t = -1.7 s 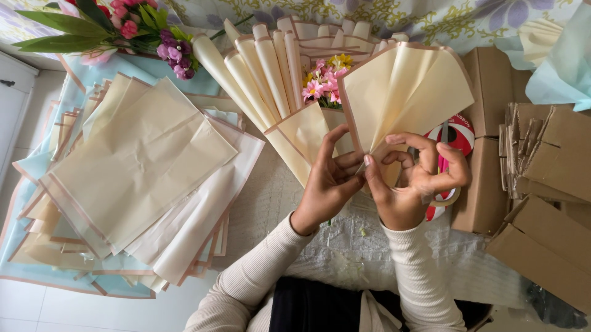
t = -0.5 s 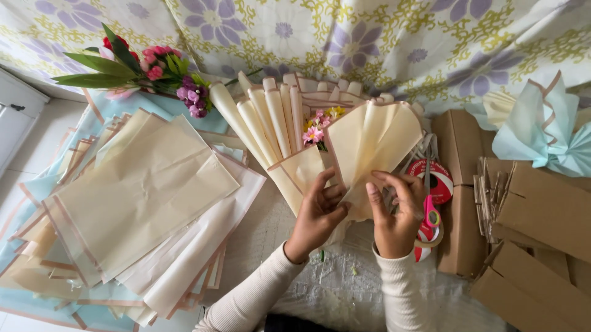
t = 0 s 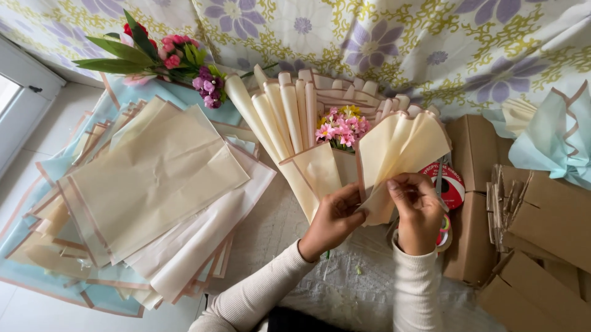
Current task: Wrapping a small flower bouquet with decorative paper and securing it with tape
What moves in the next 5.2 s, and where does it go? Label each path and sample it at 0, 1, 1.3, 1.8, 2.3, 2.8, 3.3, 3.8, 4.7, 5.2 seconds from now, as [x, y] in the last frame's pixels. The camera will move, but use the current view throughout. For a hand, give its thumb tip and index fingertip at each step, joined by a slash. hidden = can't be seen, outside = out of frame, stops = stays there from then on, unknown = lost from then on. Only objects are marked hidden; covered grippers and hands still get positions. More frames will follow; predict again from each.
pleated cream wrapping paper: [395, 159] [389, 162] [384, 169] [390, 167] [378, 161] [362, 177] [358, 182] [358, 184] [359, 183] [360, 176]
left hand: [371, 214]/[376, 190] [374, 203]/[370, 207] [377, 204]/[370, 206] [370, 184]/[359, 193] [364, 193]/[358, 171] [353, 219]/[364, 194] [352, 231]/[360, 194] [350, 232]/[367, 194] [341, 225]/[365, 197] [378, 224]/[379, 202]
right hand: [387, 181]/[393, 181] [382, 181]/[423, 180] [402, 171]/[452, 175] [388, 173]/[454, 158] [376, 186]/[429, 162] [359, 195]/[407, 172] [367, 200]/[417, 186] [370, 194]/[418, 185] [386, 195]/[409, 192] [365, 202]/[376, 186]

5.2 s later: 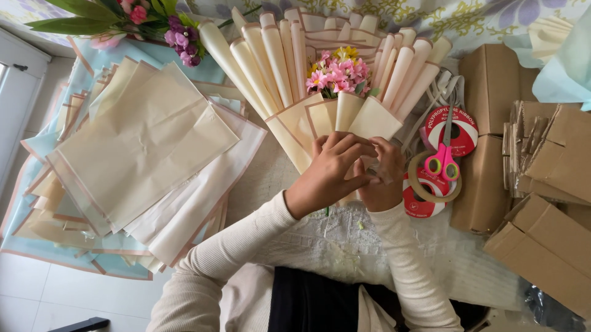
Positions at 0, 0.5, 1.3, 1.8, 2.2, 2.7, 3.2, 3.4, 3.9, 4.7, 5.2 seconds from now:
pleated cream wrapping paper: [353, 129] [352, 129] [354, 134] [353, 138] stops
small strip of clear tape: [373, 173] [381, 181] [359, 162] [392, 182] [379, 189] [357, 189] [354, 188] stops
left hand: [374, 181]/[375, 157] [366, 167]/[369, 164] [355, 162]/[358, 163] [345, 173]/[361, 154] [337, 194]/[362, 162] [332, 205]/[363, 163] stops
right hand: [363, 158]/[374, 140] [369, 160]/[363, 139] [353, 176]/[355, 165] [387, 172]/[391, 169] [378, 179]/[383, 173] [356, 179]/[363, 171] [354, 177]/[361, 171] [354, 177]/[360, 172] [353, 176]/[360, 172] [353, 183]/[367, 173] [350, 184]/[363, 174]

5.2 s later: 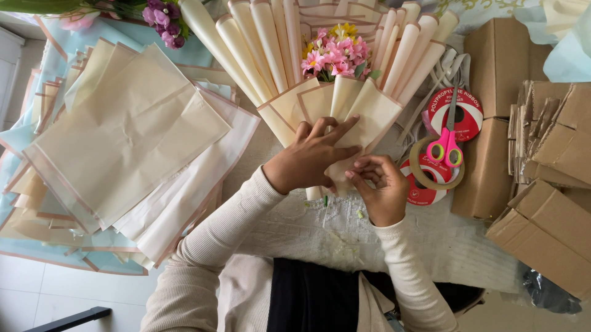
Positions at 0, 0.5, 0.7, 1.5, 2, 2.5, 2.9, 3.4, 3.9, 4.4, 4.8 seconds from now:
left hand: [327, 195]/[359, 150] [328, 196]/[359, 149] [328, 196]/[359, 150] [328, 195]/[359, 149] [334, 198]/[361, 147] [331, 180]/[332, 138] [335, 188]/[336, 143] [322, 72]/[347, 48] [352, 49]/[352, 47] [328, 106]/[342, 84] [334, 130]/[345, 97]
right hand: [346, 172]/[360, 162] [343, 172]/[360, 162] [341, 174]/[361, 163] [357, 153]/[393, 134] [349, 161]/[376, 131] [337, 161]/[361, 124] [338, 163]/[340, 129] [331, 167]/[323, 138] [328, 163]/[327, 133] [329, 162]/[328, 136] [328, 167]/[329, 138]

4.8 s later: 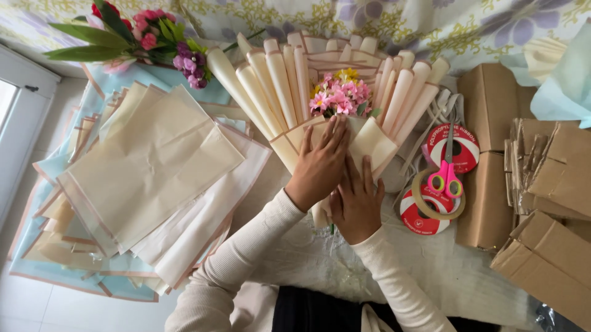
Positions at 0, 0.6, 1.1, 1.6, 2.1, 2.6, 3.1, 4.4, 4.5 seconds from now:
pleated cream wrapping paper: [355, 152] [350, 151] [346, 154] [344, 156] [342, 158] [343, 156] [343, 156] [346, 150] [347, 147]
left hand: [340, 158]/[349, 130] [322, 190]/[337, 168] [325, 189]/[338, 166] [323, 170]/[310, 133] [291, 147]/[282, 115] [285, 148]/[279, 132] [270, 141]/[269, 141] [325, 199]/[348, 164] [336, 200]/[359, 157]
right hand: [335, 192]/[335, 165] [333, 189]/[334, 165] [330, 192]/[344, 163] [330, 189]/[328, 165] [311, 201]/[326, 164] [312, 201]/[327, 164] [312, 201]/[326, 163] [322, 202]/[338, 166] [322, 204]/[337, 165]

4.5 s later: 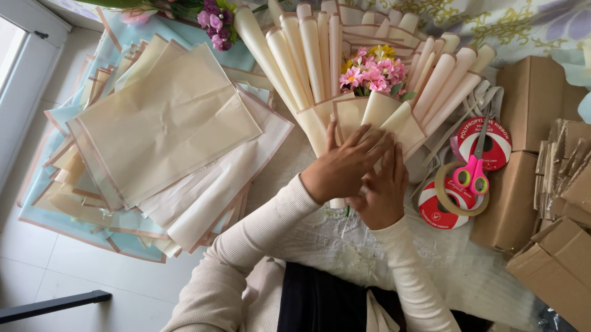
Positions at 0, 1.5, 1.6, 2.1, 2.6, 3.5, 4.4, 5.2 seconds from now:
pleated cream wrapping paper: [377, 132] [393, 157] stops
pink-handled scissors: [476, 162] [476, 162] [476, 162] [476, 162] [476, 162] [504, 168] [560, 118] [514, 115]
roll of clear tape: [462, 189] [462, 189] [462, 189] hidden hidden [480, 193] [489, 98] [478, 75]
left hand: [356, 186]/[388, 143] [357, 191]/[383, 154] [358, 189]/[380, 151] [298, 146]/[304, 126] [318, 201]/[320, 198] [473, 208]/[466, 174] [456, 149]/[480, 117] [416, 129]/[451, 105]
right hand: [340, 188]/[361, 150] [401, 172]/[408, 160] [405, 173]/[418, 161] [425, 176]/[444, 170] [443, 166]/[440, 165] [487, 193]/[507, 177] [465, 155]/[540, 106] [489, 100]/[504, 98]

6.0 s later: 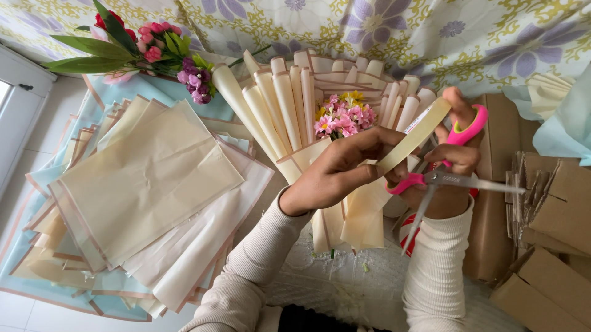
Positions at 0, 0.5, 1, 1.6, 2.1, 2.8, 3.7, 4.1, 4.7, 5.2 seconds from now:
pink-handled scissors: [434, 177] [450, 167] [447, 167] [431, 176] [416, 182] [433, 177] [438, 177] [453, 174] [424, 185] [438, 178]
roll of clear tape: [414, 137] [417, 134] [413, 134] [405, 137] [399, 139] [408, 145] [411, 145] [414, 144] [409, 142] [415, 143]
left hand: [387, 163]/[409, 149] [384, 174]/[419, 138] [388, 176]/[416, 145] [381, 175]/[408, 151] [380, 165]/[401, 158] [378, 178]/[406, 167] [379, 179]/[406, 168] [377, 184]/[418, 152] [386, 168]/[410, 158] [384, 182]/[417, 161]
right hand: [426, 156]/[450, 98] [427, 145]/[443, 114] [426, 130]/[433, 149] [403, 152]/[410, 156] [398, 186]/[414, 166] [406, 176]/[428, 123] [400, 186]/[422, 153] [392, 182]/[413, 167] [380, 162]/[405, 171] [398, 170]/[405, 157]

